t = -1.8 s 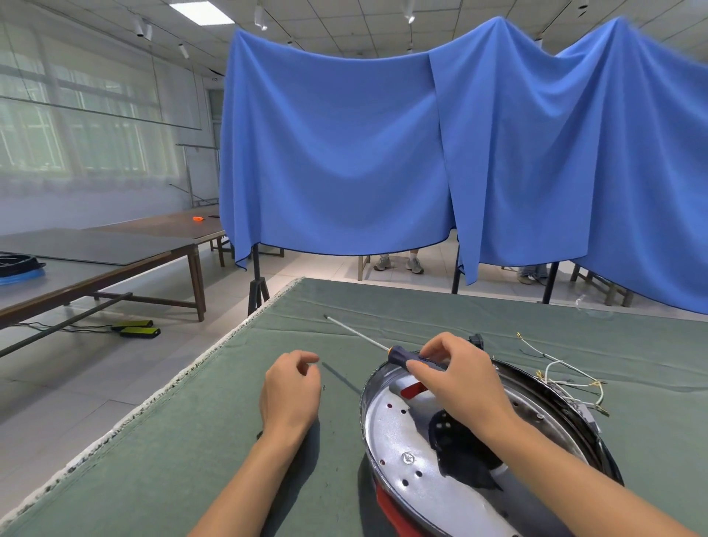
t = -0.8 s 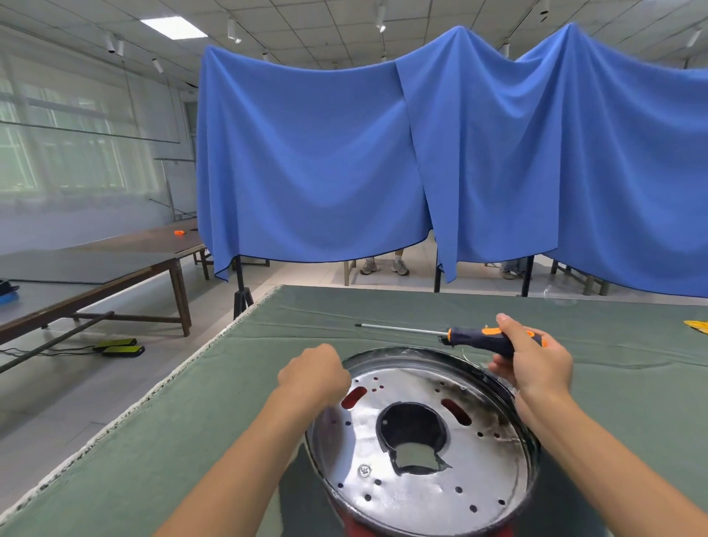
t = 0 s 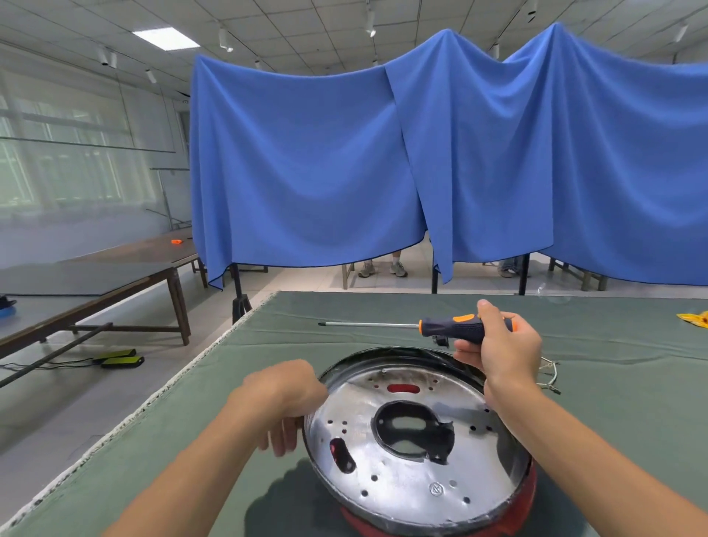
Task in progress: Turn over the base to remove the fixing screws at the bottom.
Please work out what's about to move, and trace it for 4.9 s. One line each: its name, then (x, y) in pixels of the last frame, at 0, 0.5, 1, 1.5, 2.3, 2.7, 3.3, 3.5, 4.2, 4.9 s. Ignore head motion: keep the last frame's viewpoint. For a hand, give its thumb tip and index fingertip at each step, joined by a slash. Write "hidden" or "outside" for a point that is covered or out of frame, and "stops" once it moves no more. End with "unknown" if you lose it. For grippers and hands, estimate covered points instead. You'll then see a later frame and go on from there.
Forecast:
screwdriver with dark blue and orange handle: (420, 327) (428, 324) (409, 327) (410, 313) (392, 307) (391, 306) (395, 303) (394, 306) (358, 286) (360, 284)
red plastic ring-shaped base shell: (442, 528) (514, 516) (512, 495) (423, 521) (335, 505) (337, 506) (338, 507) (338, 508) hidden hidden
left hand: (310, 395)/(298, 420) (332, 367)/(327, 369) (321, 378)/(315, 383) (331, 374)/(328, 361) (333, 381)/(354, 382) (335, 381)/(355, 375) (339, 380)/(358, 373) (339, 381)/(358, 372) (341, 379)/(356, 374) (351, 379)/(364, 378)
right hand: (483, 301)/(483, 318) (489, 293)/(490, 307) (463, 286)/(464, 302) (443, 260)/(449, 272) (396, 240)/(408, 248) (399, 239)/(409, 246) (408, 240)/(418, 248) (404, 241)/(416, 252) (355, 216)/(360, 219) (344, 242)/(363, 237)

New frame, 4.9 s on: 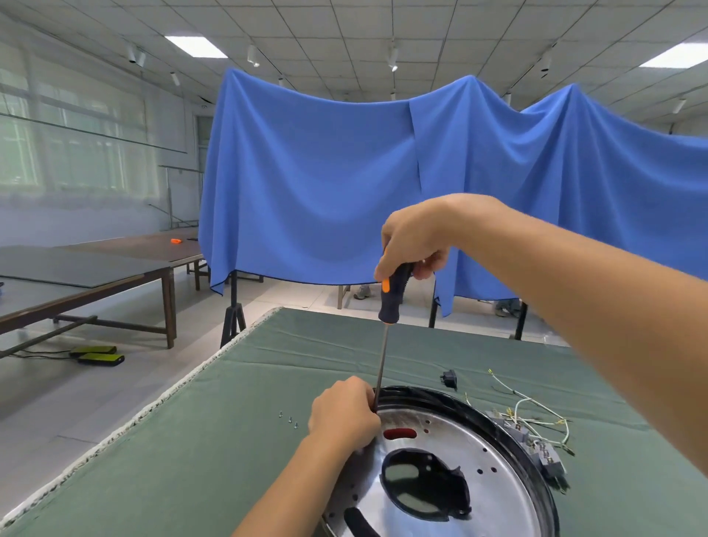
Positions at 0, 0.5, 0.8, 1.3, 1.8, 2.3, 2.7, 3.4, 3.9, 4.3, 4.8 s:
left hand: (362, 416)/(373, 416) (353, 413)/(371, 408) (356, 415)/(370, 409) (353, 413)/(370, 408) (354, 411)/(370, 405) (353, 410)/(370, 406) (353, 409)/(369, 404) (373, 410)/(373, 400) (381, 413)/(374, 404) (366, 410)/(374, 408) (359, 412)/(375, 411)
right hand: (376, 274)/(396, 271) (380, 258)/(401, 264) (375, 246)/(402, 261) (375, 259)/(388, 269) (385, 264)/(390, 268) (370, 264)/(389, 268) (369, 256)/(391, 263) (396, 252)/(403, 258) (384, 257)/(386, 263) (379, 257)/(385, 241) (399, 251)/(406, 259)

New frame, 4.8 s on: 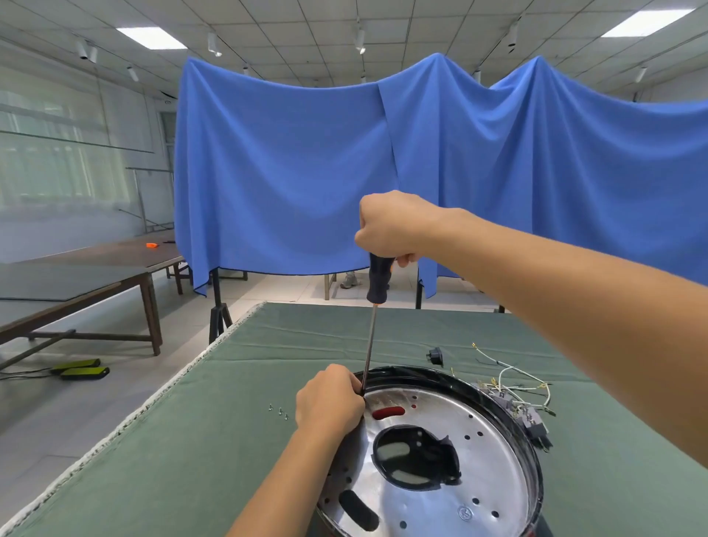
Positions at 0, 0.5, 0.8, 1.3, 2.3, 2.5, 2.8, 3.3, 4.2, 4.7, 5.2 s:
screwdriver with dark blue and orange handle: (376, 303) (366, 302) (370, 303) (376, 302) (384, 300) (391, 297) (403, 285) (413, 292) (430, 309) (392, 352) (392, 362)
round metal chassis with black rim: (427, 461) (427, 459) (426, 461) (426, 460) (427, 459) (428, 459) (430, 456) (433, 459) (447, 463) stops
left hand: (347, 397)/(364, 394) (347, 396)/(358, 394) (348, 395)/(358, 392) (349, 395)/(357, 391) (355, 389)/(360, 387) (357, 386)/(361, 386) (365, 380)/(361, 385) (364, 380)/(359, 391) (324, 358)/(334, 368) (280, 368)/(298, 367) (229, 389)/(243, 384)
right hand: (372, 233)/(380, 240) (346, 235)/(362, 241) (355, 248)/(368, 248) (374, 235)/(377, 236) (376, 233)/(385, 223) (382, 226)/(392, 211) (398, 215)/(408, 206) (418, 219)/(427, 224) (465, 262)/(472, 274) (419, 349)/(427, 335) (405, 362)/(432, 361)

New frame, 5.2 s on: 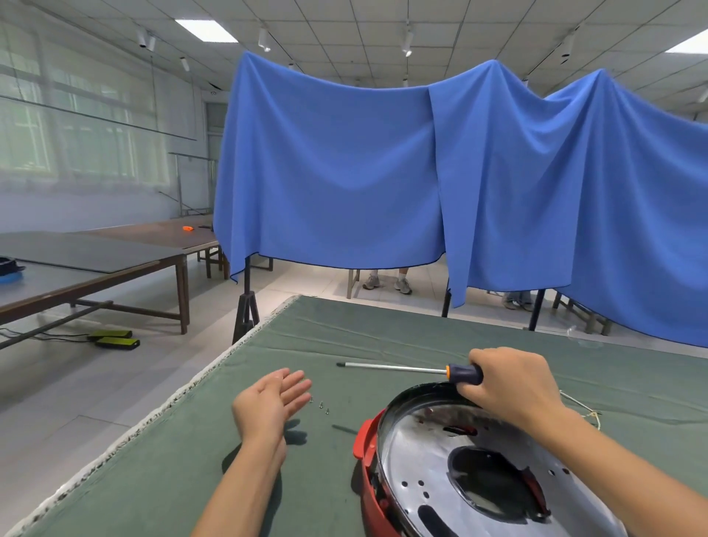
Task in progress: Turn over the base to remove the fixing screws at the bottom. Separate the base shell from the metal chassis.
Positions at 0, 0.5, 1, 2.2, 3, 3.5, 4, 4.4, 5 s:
screwdriver with dark blue and orange handle: (440, 371) (430, 383) (422, 393) (510, 376) (572, 361) (669, 397) (637, 412) (563, 390) (566, 432)
round metal chassis with black rim: (498, 482) (501, 486) (496, 485) (491, 493) (513, 450) (582, 479) (580, 487) outside outside
red plastic ring-shaped base shell: (373, 482) (373, 482) (373, 482) outside (467, 512) (436, 490) (441, 498) (441, 498) (435, 488)
left hand: (277, 377)/(289, 374) (304, 392)/(314, 401) (305, 396)/(312, 400) (382, 403)/(376, 426) (365, 429)/(377, 405) (349, 411)/(352, 391) (457, 424)/(455, 447) (545, 421)/(543, 433) (562, 518)/(561, 462)
right hand: (454, 372)/(483, 374) (443, 391)/(469, 400) (436, 398)/(460, 405) (558, 415)/(555, 410) (608, 408)/(610, 408) (706, 459)/outside (672, 462)/(673, 463) (544, 412)/(572, 457) (587, 474)/(608, 487)

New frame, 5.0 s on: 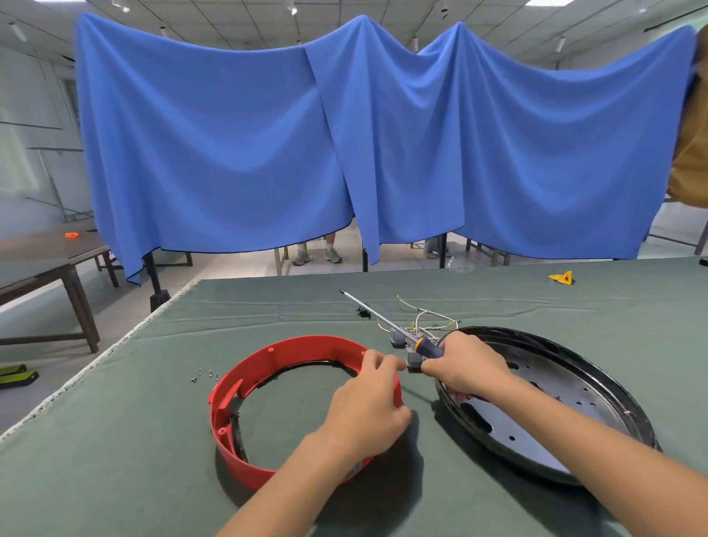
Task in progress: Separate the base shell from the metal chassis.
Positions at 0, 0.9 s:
screwdriver with dark blue and orange handle: (412, 338) (383, 363)
red plastic ring-shaped base shell: (304, 410) (284, 401)
left hand: (403, 402)/(406, 361) (350, 365)/(354, 367)
right hand: (428, 365)/(441, 370) (390, 358)/(403, 358)

